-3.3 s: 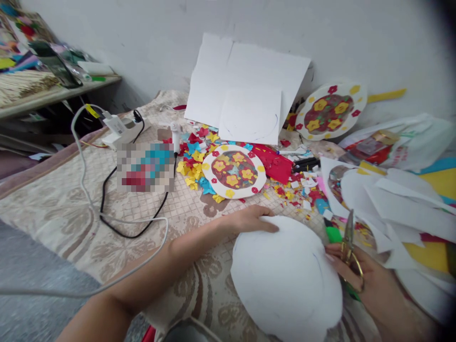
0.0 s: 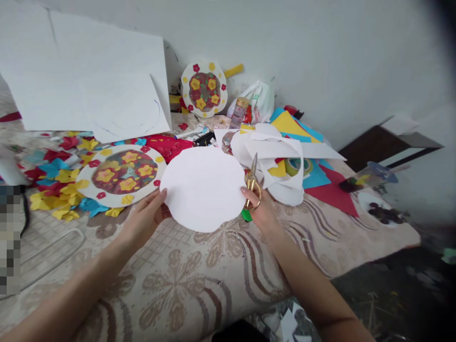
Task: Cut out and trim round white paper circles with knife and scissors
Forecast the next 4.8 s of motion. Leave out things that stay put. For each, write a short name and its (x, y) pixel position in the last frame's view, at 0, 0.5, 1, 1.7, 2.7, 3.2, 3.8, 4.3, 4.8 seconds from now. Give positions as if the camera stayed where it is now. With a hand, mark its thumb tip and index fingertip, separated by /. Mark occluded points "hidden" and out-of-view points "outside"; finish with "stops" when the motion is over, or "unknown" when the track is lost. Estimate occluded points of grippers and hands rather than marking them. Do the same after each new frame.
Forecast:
round white paper cutout: (204, 188) (204, 189) (201, 201) (192, 213) (189, 214) (188, 213) (185, 235) (177, 250) (177, 251)
gold-handled scissors: (252, 181) (252, 181) (247, 184) hidden (238, 198) (238, 198) (244, 201) (233, 214) (232, 215)
left hand: (171, 188)/(175, 193) (156, 180)/(180, 190) (173, 194)/(175, 189) (169, 197)/(172, 186) (169, 198)/(172, 191) (168, 196)/(172, 190) (170, 206)/(170, 186) (171, 211)/(176, 196) (172, 210)/(178, 198)

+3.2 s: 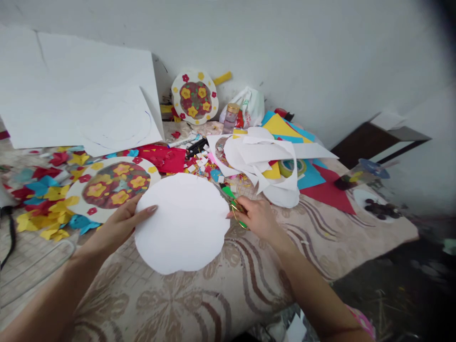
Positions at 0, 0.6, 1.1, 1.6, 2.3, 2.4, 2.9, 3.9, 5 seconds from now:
round white paper cutout: (182, 223) (179, 247) (172, 264) (171, 265) (182, 252) (182, 254) (167, 278) (167, 280) (165, 292)
gold-handled scissors: (232, 204) (238, 207) (229, 221) (228, 222) (228, 206) (228, 206) (223, 229) (222, 231) (223, 239)
left hand: (160, 208)/(165, 201) (162, 218)/(164, 197) (164, 223)/(170, 206) (165, 222)/(171, 209) (171, 224)/(172, 213) (168, 221)/(168, 214) (167, 228)/(175, 218) (167, 230)/(176, 221) (167, 245)/(177, 238)
right hand: (224, 213)/(241, 214) (229, 215)/(240, 214) (222, 231)/(236, 227) (223, 229)/(235, 226) (215, 218)/(225, 220) (217, 216)/(226, 220) (214, 241)/(232, 235) (214, 244)/(230, 238) (218, 255)/(236, 246)

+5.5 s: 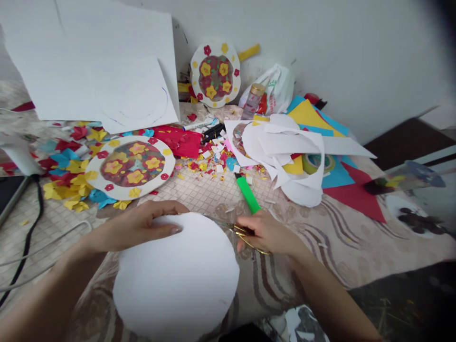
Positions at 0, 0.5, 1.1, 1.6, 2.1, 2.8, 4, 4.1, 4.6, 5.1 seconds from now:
round white paper cutout: (177, 276) (178, 277) (189, 235) (178, 253) (177, 252) (179, 263) (179, 232) (177, 234) (176, 237) (175, 238)
gold-handled scissors: (237, 230) (238, 218) (246, 202) (239, 220) (232, 221) (236, 214) (244, 210) (240, 208) stops
left hand: (180, 228)/(190, 220) (183, 228)/(192, 212) (174, 202)/(178, 188) (172, 207)/(183, 191) (172, 207)/(184, 195) (180, 216)/(188, 198) (170, 202)/(173, 185) (169, 203)/(172, 186) stops
right hand: (232, 239)/(248, 238) (229, 232)/(239, 232) (233, 213)/(239, 215) (227, 231)/(241, 228) (221, 234)/(244, 232) (224, 225)/(239, 228) (232, 216)/(248, 219) (232, 218)/(249, 220) (228, 221)/(247, 222) (231, 215)/(246, 219)

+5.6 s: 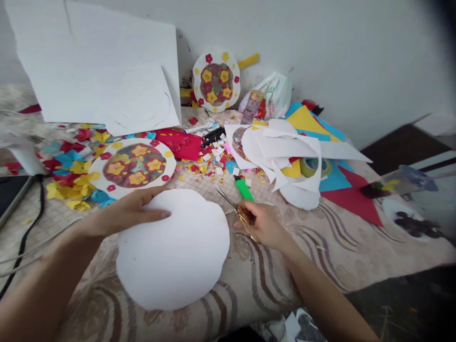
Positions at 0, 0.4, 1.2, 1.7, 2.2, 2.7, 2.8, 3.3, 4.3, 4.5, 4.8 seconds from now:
round white paper cutout: (173, 249) (186, 253) (203, 214) (179, 240) (162, 285) (160, 289) stops
gold-handled scissors: (239, 211) (240, 207) (258, 192) (250, 201) (230, 222) (230, 223) (230, 223) (231, 221) (229, 223) (229, 218) (220, 225)
left hand: (172, 217)/(180, 196) (169, 190)/(181, 193) (168, 194)/(176, 185) (170, 196)/(171, 184) (177, 229)/(177, 222) (177, 232)/(180, 223) (178, 232)/(180, 223) (178, 232)/(180, 224) (179, 233)/(181, 225) (179, 233)/(181, 225) (179, 231)/(182, 221)
right hand: (229, 223)/(245, 222) (227, 218)/(233, 222) (241, 198)/(245, 202) (246, 205)/(241, 213) (227, 237)/(247, 227) (229, 238)/(246, 229) (229, 238)/(245, 229) (229, 239)/(244, 229) (226, 237)/(240, 226) (227, 231)/(239, 226) (215, 241)/(230, 228)

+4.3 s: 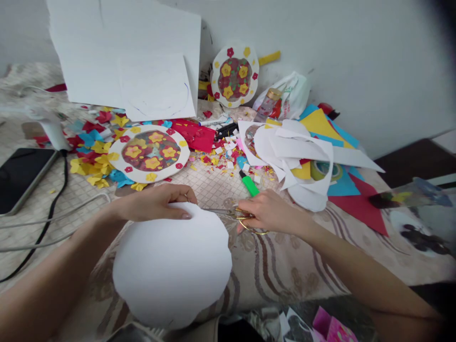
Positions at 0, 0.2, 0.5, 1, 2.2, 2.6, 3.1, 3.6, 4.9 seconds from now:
round white paper cutout: (172, 265) (173, 264) (174, 264) (174, 263) (174, 267) (173, 268) (171, 270) (170, 273) (206, 211)
gold-handled scissors: (237, 214) (238, 210) (229, 214) (225, 213) (223, 212) (223, 212) (223, 210) (224, 213) (257, 187)
left hand: (193, 216)/(193, 210) (192, 216)/(193, 210) (192, 214)/(193, 206) (193, 214)/(194, 203) (194, 217)/(204, 194) (194, 219)/(206, 191) (194, 220)/(207, 192) (194, 223)/(209, 194) (190, 185)/(190, 179)
right hand: (234, 226)/(248, 218) (235, 221)/(247, 218) (224, 228)/(238, 219) (223, 222)/(234, 215) (218, 230)/(233, 216) (219, 227)/(233, 216) (219, 225)/(234, 211) (223, 220)/(233, 216) (248, 191)/(252, 200)

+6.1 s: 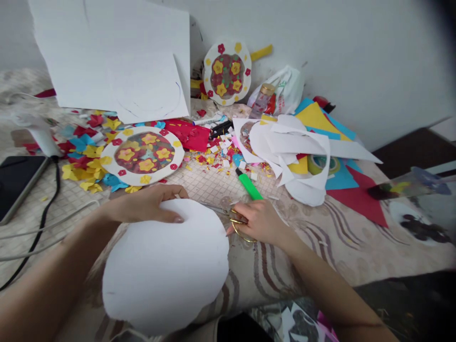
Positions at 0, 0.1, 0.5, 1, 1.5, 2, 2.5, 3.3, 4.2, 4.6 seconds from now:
round white paper cutout: (166, 266) (165, 267) (164, 269) (192, 208) (209, 185) (216, 190) (209, 216) (202, 222) (202, 215) (201, 210)
gold-handled scissors: (231, 216) (231, 215) (235, 210) (271, 181) (266, 184) (270, 177) (259, 185) stops
left hand: (185, 219)/(183, 209) (184, 219)/(184, 209) (183, 221)/(182, 211) (177, 175)/(174, 167) (175, 184)/(167, 179) (175, 172)/(177, 151) (173, 162)/(181, 161) (189, 184)/(191, 169) (190, 182)/(188, 170) (188, 181)/(185, 169)
right hand: (228, 222)/(237, 220) (228, 220)/(238, 218) (229, 218)/(242, 218) (268, 181)/(256, 193) (265, 175)/(250, 191) (255, 184)/(256, 184) (246, 197)/(247, 198) (248, 188)/(245, 201) (245, 194)/(251, 202) (248, 187)/(250, 202)

